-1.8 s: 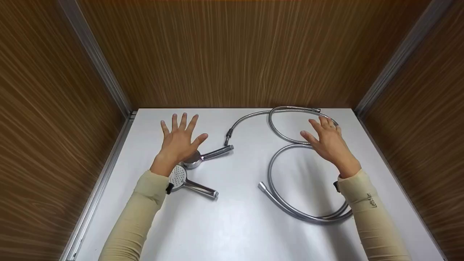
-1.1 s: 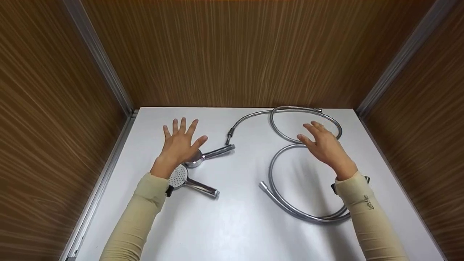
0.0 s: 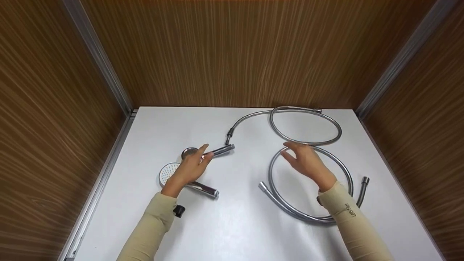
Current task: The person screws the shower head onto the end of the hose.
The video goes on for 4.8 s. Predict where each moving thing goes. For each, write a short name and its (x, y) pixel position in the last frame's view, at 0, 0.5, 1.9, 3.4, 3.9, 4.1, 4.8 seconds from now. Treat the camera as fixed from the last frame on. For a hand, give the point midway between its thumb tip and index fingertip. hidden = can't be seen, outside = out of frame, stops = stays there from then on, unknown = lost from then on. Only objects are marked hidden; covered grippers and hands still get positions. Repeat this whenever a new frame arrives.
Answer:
small chrome shower head: (213, 154) (213, 154) (213, 154) (213, 154) (203, 156) (203, 156) (199, 156)

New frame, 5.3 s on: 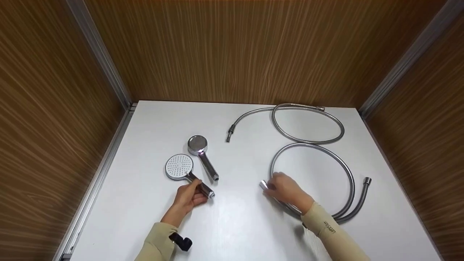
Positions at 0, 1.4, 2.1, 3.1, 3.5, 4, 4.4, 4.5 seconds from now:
large chrome shower head with white face: (186, 172) (195, 165) (202, 162) (211, 156) (216, 155) stops
small chrome shower head: (203, 156) (206, 165) stops
left hand: (207, 182) (217, 173) (225, 169) (235, 165) stops
right hand: (271, 188) (271, 187) (267, 182) (259, 183) (256, 184) stops

